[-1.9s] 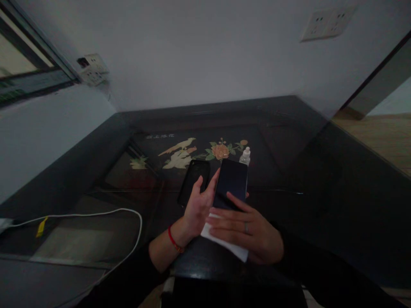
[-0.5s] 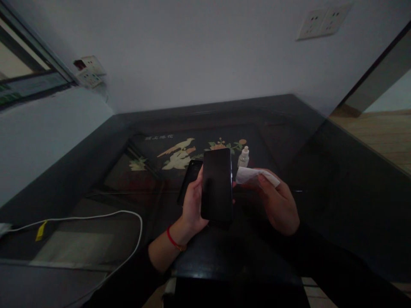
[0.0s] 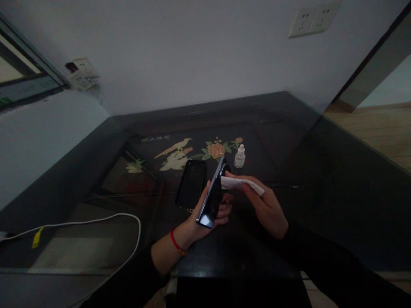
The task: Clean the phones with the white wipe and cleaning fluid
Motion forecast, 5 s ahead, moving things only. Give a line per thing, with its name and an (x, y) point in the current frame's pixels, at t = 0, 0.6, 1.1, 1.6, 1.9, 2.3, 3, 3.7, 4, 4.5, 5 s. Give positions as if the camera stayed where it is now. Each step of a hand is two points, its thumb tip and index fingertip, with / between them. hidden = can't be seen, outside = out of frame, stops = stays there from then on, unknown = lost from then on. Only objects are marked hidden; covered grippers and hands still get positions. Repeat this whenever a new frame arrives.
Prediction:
dark blue smartphone: (213, 193) (226, 206) (229, 211) (227, 210) (228, 210) (218, 199) (221, 203) (227, 204) (220, 195) (225, 195) (226, 196)
white wipe: (241, 184) (258, 168) (233, 187) (224, 199) (227, 191) (234, 199) (245, 181) (220, 207) (219, 243) (216, 222) (218, 212)
left hand: (210, 181)/(226, 201) (214, 183)/(237, 184) (216, 186)/(221, 173) (211, 183)/(219, 174) (211, 183)/(220, 174) (195, 176)/(207, 167) (199, 177)/(212, 167) (202, 179)/(215, 171) (198, 176)/(208, 165) (204, 179)/(213, 168) (204, 180)/(213, 168)
right hand: (241, 184)/(228, 178) (261, 168)/(248, 160) (237, 193)/(221, 180) (231, 199)/(213, 190) (234, 196)/(218, 186) (236, 203)/(223, 198) (250, 187)/(233, 176) (228, 210)/(211, 202) (225, 247)/(205, 242) (222, 228)/(203, 223) (225, 214)/(208, 208)

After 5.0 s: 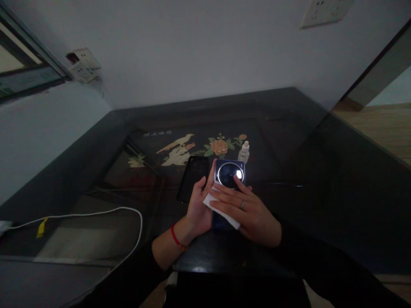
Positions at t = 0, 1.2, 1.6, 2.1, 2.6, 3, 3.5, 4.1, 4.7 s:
dark blue smartphone: (229, 192) (219, 189) (218, 188) (217, 187) (231, 198) (230, 198) (225, 190) (226, 192) (232, 196)
white wipe: (221, 209) (239, 196) (256, 195) (236, 207) (233, 202) (230, 200) (231, 214) (229, 205) (226, 209)
left hand: (207, 176)/(216, 165) (197, 169)/(208, 156) (196, 169)/(207, 155) (197, 169)/(209, 156) (209, 177)/(218, 166) (205, 176)/(217, 166) (200, 171)/(212, 160) (198, 173)/(212, 161) (206, 175)/(220, 165)
right hand: (229, 211)/(211, 204) (244, 197)/(229, 185) (256, 198)/(240, 187) (239, 215)/(221, 209) (239, 206)/(222, 194) (232, 208)/(215, 200) (237, 215)/(221, 209) (234, 210)/(219, 204) (231, 211)/(217, 204)

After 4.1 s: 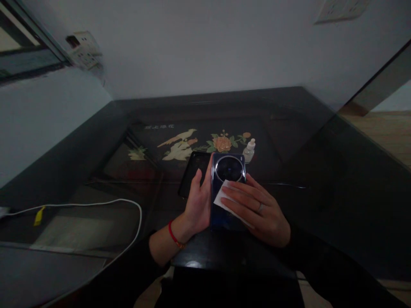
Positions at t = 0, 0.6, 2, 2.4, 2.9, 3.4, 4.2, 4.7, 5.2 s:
white wipe: (231, 203) (228, 207) (229, 213) (255, 193) (225, 212) (226, 209) (230, 197) (222, 199) (222, 223)
left hand: (201, 169)/(215, 157) (208, 171)/(222, 162) (207, 172)/(222, 162) (208, 170)/(220, 160) (206, 169)/(219, 160) (203, 168)/(217, 159) (205, 169)/(218, 159) (200, 166)/(216, 157) (196, 164)/(213, 156)
right hand: (236, 209)/(221, 201) (233, 209)/(219, 201) (234, 211)/(221, 205) (258, 197)/(242, 185) (235, 216)/(222, 210) (234, 216)/(222, 210) (244, 205)/(227, 198) (229, 213)/(216, 208) (233, 222)/(220, 217)

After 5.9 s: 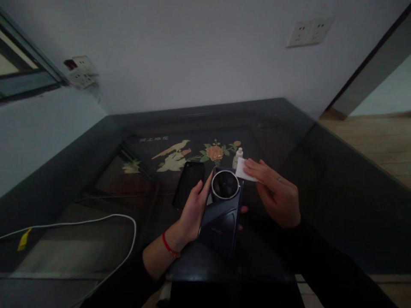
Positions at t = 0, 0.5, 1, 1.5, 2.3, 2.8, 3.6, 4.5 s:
white wipe: (247, 170) (222, 196) (252, 176) (237, 188) (233, 180) (234, 179) (258, 182) (221, 198)
left hand: (205, 180)/(218, 171) (212, 185)/(227, 179) (206, 181)/(219, 171) (202, 180)/(215, 172) (207, 183)/(218, 172) (204, 181)/(215, 170) (209, 186)/(218, 171) (207, 185)/(217, 174)
right hand: (258, 181)/(241, 171) (233, 204)/(216, 201) (255, 179)/(244, 167) (246, 195)/(231, 190) (244, 190)/(227, 181) (244, 188)/(228, 179) (256, 182)/(248, 168) (231, 203)/(214, 197)

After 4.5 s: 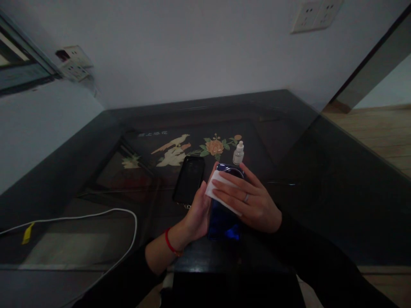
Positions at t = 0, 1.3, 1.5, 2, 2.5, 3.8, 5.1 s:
dark blue smartphone: (226, 204) (222, 199) (226, 204) (225, 204) (221, 197) (213, 186) (225, 180)
white wipe: (221, 192) (235, 196) (246, 174) (230, 186) (238, 178) (251, 169) (267, 174)
left hand: (206, 179)/(217, 168) (199, 173)/(210, 165) (206, 177)/(217, 165) (205, 176)/(214, 166) (201, 173)/(209, 163) (204, 171)/(199, 158) (189, 170)/(186, 161)
right hand: (231, 197)/(214, 191) (243, 199)/(225, 191) (253, 182)/(237, 169) (239, 192)/(223, 184) (240, 190)/(224, 182) (258, 174)/(247, 169) (230, 171)/(235, 149)

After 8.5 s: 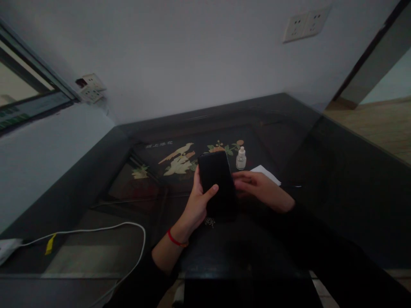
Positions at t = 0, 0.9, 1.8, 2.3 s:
dark blue smartphone: hidden (233, 199) (223, 192) (232, 195)
black phone case: hidden (232, 200) (222, 193) (231, 196)
right hand: (232, 187)/(227, 182) (240, 172)/(235, 174) (241, 172)/(237, 164) (237, 195)/(233, 180)

